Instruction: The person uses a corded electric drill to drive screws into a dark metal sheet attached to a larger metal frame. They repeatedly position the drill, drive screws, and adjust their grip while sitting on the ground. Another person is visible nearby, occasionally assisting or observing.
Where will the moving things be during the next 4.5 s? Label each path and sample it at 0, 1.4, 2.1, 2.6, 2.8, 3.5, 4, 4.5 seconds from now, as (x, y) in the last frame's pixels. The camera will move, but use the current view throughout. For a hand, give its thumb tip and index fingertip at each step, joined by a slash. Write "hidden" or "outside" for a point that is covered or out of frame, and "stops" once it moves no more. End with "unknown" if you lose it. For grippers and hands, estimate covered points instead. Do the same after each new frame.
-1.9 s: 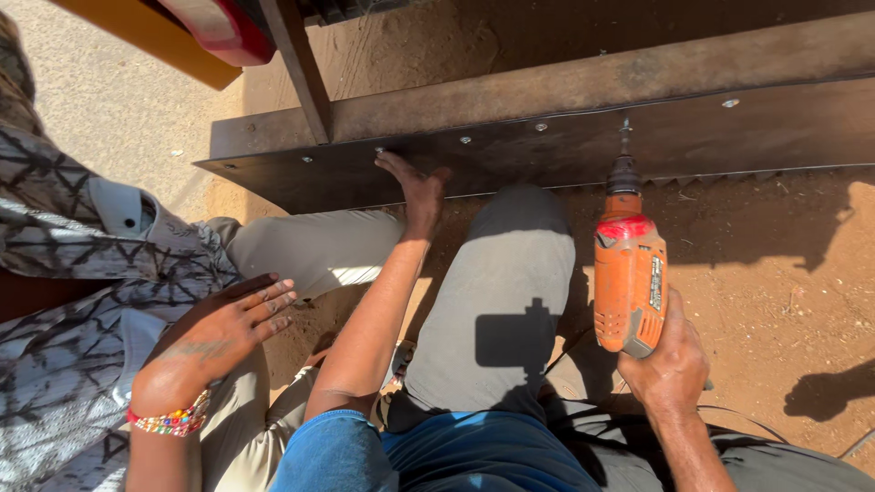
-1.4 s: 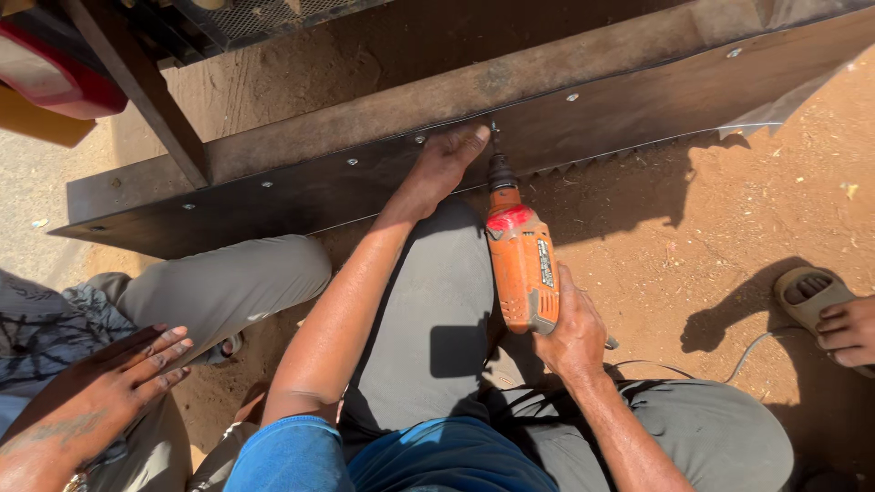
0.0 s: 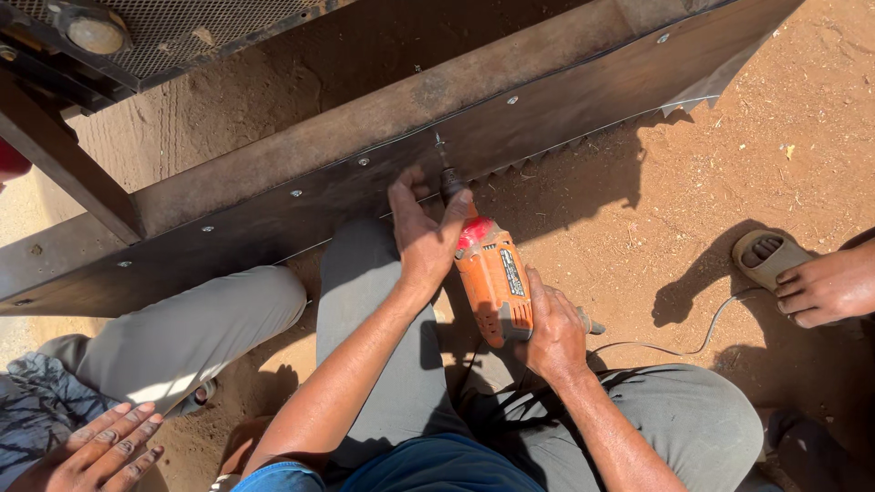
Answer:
orange corded electric drill: (488, 269) (489, 269) (485, 283) stops
silver hex-head screw: (439, 141) (442, 145) (436, 158) stops
left hand: (466, 193)/(423, 173) (371, 98)/(354, 135) (489, 252)/(492, 254) (497, 266)/(490, 257) (496, 260)/(490, 257) (499, 266)/(494, 255) stops
right hand: (516, 331)/(533, 267) (508, 325)/(534, 271) (507, 340)/(528, 276) (513, 336)/(533, 285) (503, 328)/(530, 280) stops

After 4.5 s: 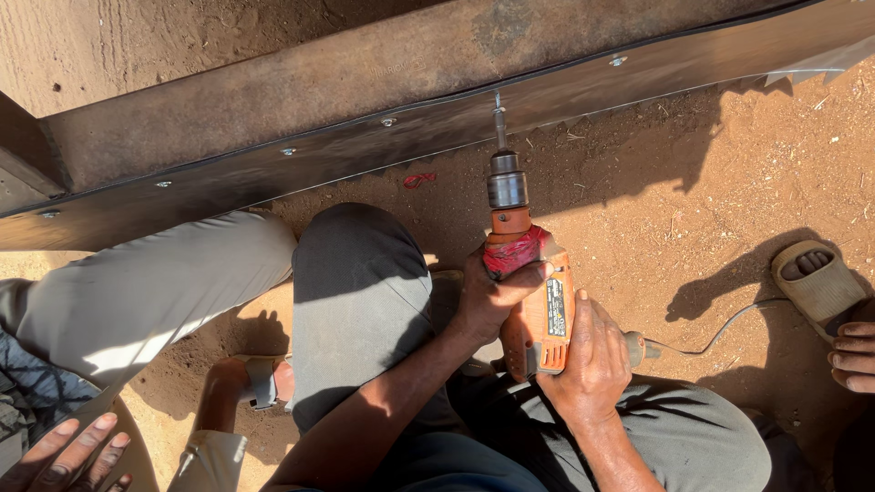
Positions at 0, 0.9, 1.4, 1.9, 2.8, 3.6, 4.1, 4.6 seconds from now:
right hand: (532, 340)/(587, 295) (531, 339)/(584, 296) (530, 344)/(586, 300) (539, 350)/(585, 297) (544, 354)/(583, 300) (544, 358)/(584, 296) (539, 353)/(579, 300) (544, 359)/(579, 299)

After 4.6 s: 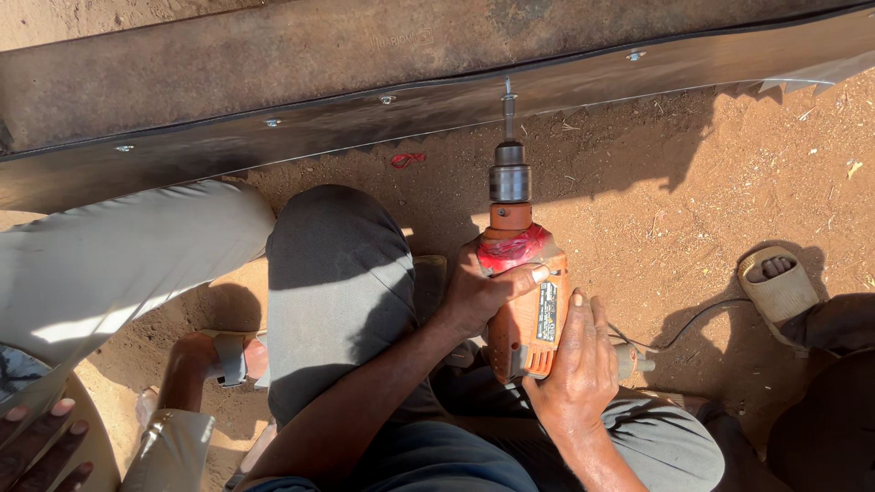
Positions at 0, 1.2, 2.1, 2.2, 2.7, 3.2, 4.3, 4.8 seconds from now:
right hand: (534, 357)/(580, 301) (530, 356)/(579, 300) (524, 358)/(571, 298) (527, 352)/(572, 300) (536, 333)/(573, 297) (534, 334)/(571, 294) (518, 343)/(574, 297) (535, 341)/(579, 292)

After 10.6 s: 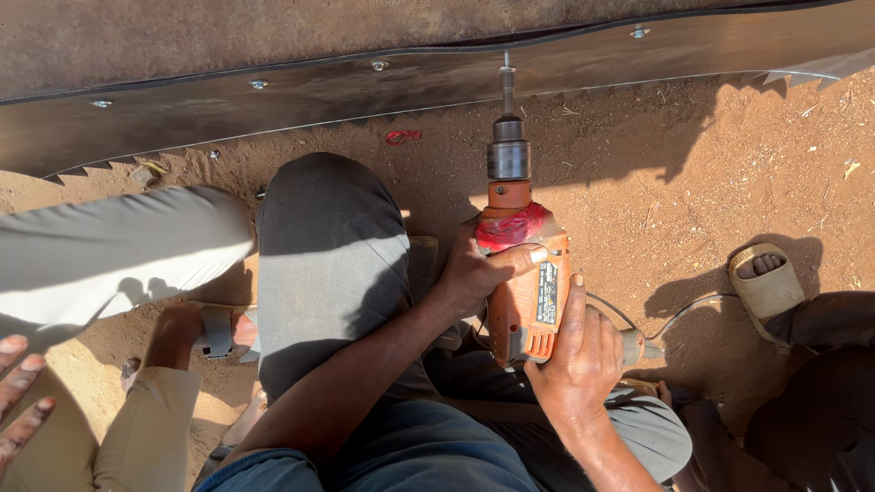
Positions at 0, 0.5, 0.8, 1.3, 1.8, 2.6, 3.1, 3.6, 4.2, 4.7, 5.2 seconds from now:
orange corded electric drill: (522, 265) (522, 266) (523, 267) (524, 264) (524, 252) (538, 258) (546, 264) (552, 272) (565, 280) (556, 267) (538, 278)
silver hex-head screw: (507, 64) (512, 67) (511, 68) (514, 60) (524, 45) (549, 66) (554, 76) (562, 98) (570, 116) (575, 94) (569, 88)
left hand: (532, 258)/(529, 229) (538, 258)/(536, 227) (537, 259)/(535, 232) (540, 257)/(541, 222) (552, 245)/(535, 213) (397, 236)/(462, 192) (368, 448)/(480, 352) (457, 245)/(482, 229) (358, 447)/(546, 411) outside (564, 324)/(535, 263)
right hand: (528, 338)/(585, 280) (528, 345)/(583, 282) (524, 344)/(585, 282) (531, 336)/(587, 279) (526, 313)/(583, 266) (535, 317)/(600, 279) (532, 323)/(599, 289) (534, 331)/(595, 299) (532, 337)/(598, 304) (533, 331)/(598, 292) (525, 325)/(594, 291)

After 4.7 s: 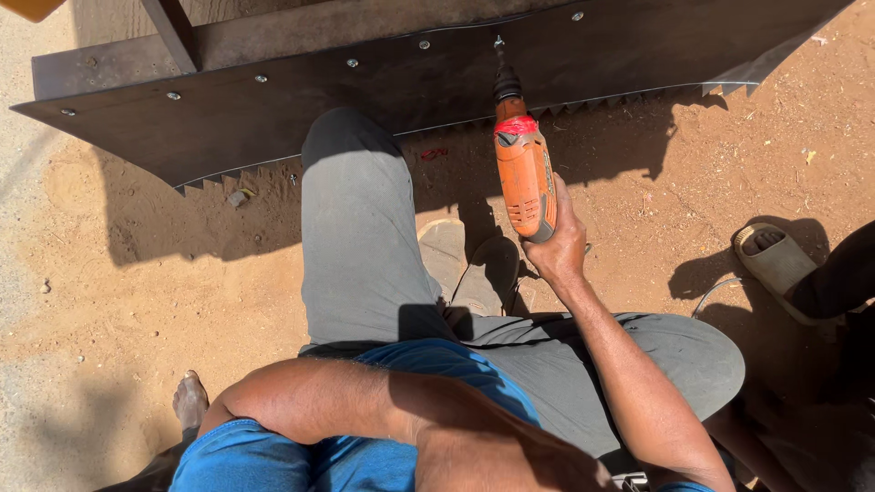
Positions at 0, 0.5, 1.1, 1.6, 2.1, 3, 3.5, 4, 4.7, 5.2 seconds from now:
orange corded electric drill: (524, 167) (512, 172) (511, 182) (512, 188) (510, 184) (629, 219) (624, 246) (620, 235) (609, 247) (614, 248)
silver hex-head screw: (499, 42) (496, 42) (487, 54) (494, 65) (497, 63) hidden hidden hidden hidden hidden
silver hex-head screw: hidden hidden hidden hidden hidden hidden (802, 224) (707, 284) (660, 217) (610, 208)
left hand: (494, 359)/(687, 401) (526, 172)/(508, 163) (519, 214)/(531, 202) (523, 215)/(529, 202) (519, 198)/(523, 178) (573, 200)/(568, 186) (761, 265)/(755, 298) (724, 262)/(732, 271) (649, 227)/(645, 212) (587, 189)/(605, 195)
right hand: (524, 232)/(555, 175) (518, 232)/(553, 177) (507, 221)/(545, 179) (501, 226)/(543, 181) (500, 223)/(543, 181) (601, 258)/(597, 236) (613, 253)/(592, 243) (620, 255)/(597, 241) (592, 264)/(580, 251) (597, 266)/(581, 257)

